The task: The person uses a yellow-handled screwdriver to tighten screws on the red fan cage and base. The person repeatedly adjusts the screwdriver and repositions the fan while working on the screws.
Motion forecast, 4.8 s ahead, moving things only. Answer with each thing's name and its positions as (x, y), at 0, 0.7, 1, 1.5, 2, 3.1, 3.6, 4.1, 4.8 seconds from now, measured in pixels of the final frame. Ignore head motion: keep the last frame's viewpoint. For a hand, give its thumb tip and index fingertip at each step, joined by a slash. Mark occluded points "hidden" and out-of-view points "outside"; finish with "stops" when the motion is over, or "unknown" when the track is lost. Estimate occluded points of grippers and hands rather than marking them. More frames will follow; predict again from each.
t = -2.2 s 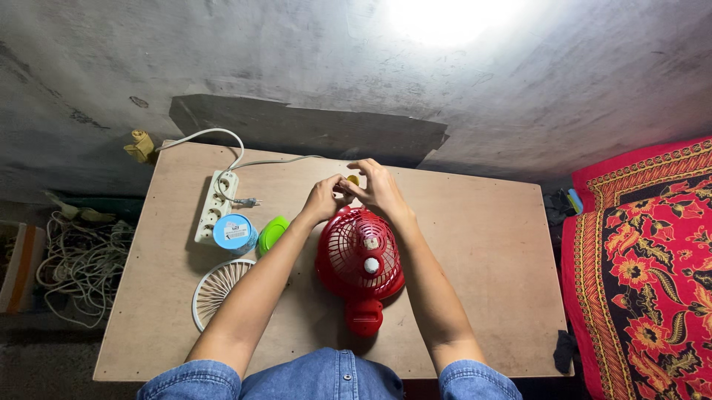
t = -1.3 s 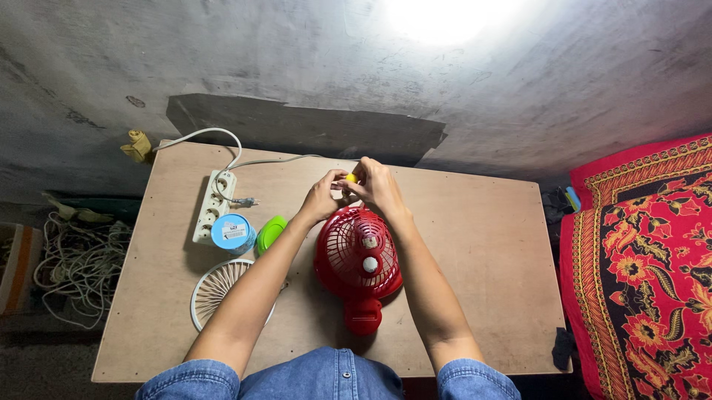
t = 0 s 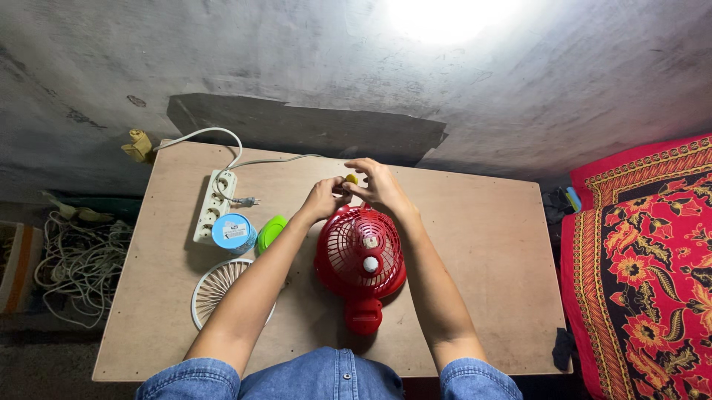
yellow-handled screwdriver: (349, 183) (349, 186) (349, 180) (349, 181) (349, 181) (351, 181) (364, 173) (325, 221) (320, 226)
left hand: (349, 197)/(348, 188) (348, 195)/(349, 185) (350, 194)/(347, 183) (350, 196)/(344, 179) (353, 197)/(345, 179) (349, 198)/(353, 183) (348, 199)/(352, 189) (321, 242)/(327, 233) (318, 246)/(321, 238)
right hand: (347, 184)/(348, 165) (346, 187)/(344, 167) (340, 180)/(359, 175) (341, 181)/(358, 176) (344, 183)/(356, 175) (347, 181)/(352, 167) (366, 166)/(376, 147) (324, 227)/(326, 200) (317, 233)/(318, 206)

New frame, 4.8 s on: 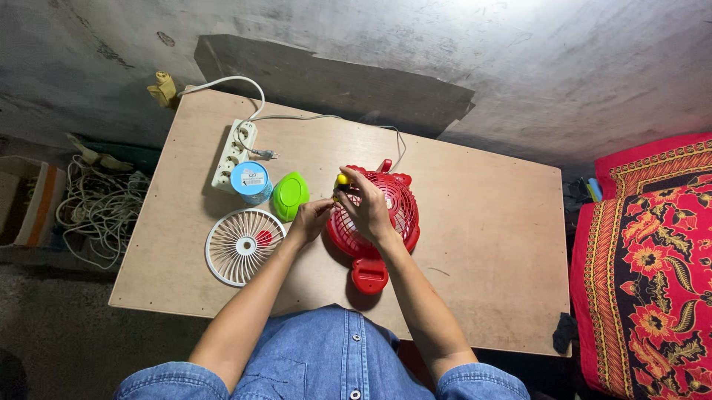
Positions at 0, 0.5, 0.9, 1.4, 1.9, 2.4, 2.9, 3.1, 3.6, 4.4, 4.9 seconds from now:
left hand: (334, 209)/(337, 203) (336, 211)/(340, 205) (342, 214)/(342, 202) (344, 202)/(344, 194) (348, 199)/(335, 183) (345, 199)/(341, 192) (344, 199)/(339, 198) (352, 205)/(337, 181) (344, 201)/(340, 184) (347, 199)/(337, 182) (347, 201)/(337, 176)
right hand: (337, 192)/(341, 166) (334, 196)/(336, 168) (341, 203)/(336, 182) (341, 195)/(338, 175) (327, 184)/(350, 184) (347, 194)/(331, 186) (340, 190)/(332, 176) (342, 190)/(343, 182) (344, 197)/(335, 178) (333, 186)/(347, 179) (333, 191)/(347, 178)

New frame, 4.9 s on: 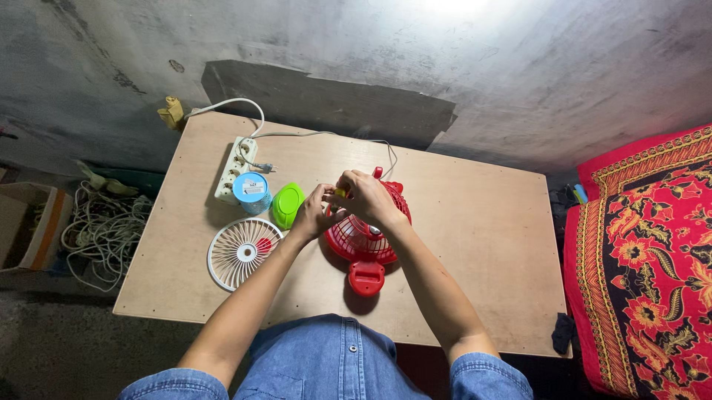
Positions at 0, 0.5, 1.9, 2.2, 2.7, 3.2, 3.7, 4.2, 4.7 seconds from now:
right hand: (331, 201)/(344, 189) (334, 201)/(332, 188) (333, 197)/(345, 186) (333, 198)/(328, 183) (337, 203)/(328, 187) (333, 202)/(330, 177) (333, 202)/(328, 179) (332, 201)/(332, 180) (330, 201)/(342, 188)

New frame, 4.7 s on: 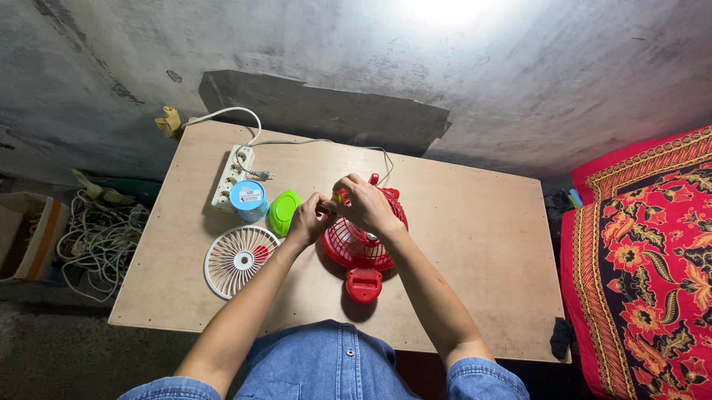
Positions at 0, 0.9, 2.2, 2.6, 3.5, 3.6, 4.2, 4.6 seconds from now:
right hand: (328, 205)/(339, 192) (330, 205)/(337, 196) (329, 206)/(334, 182) (330, 206)/(335, 194) (330, 204)/(325, 189) (330, 206)/(334, 192) (329, 206)/(336, 193) (328, 208)/(326, 194)

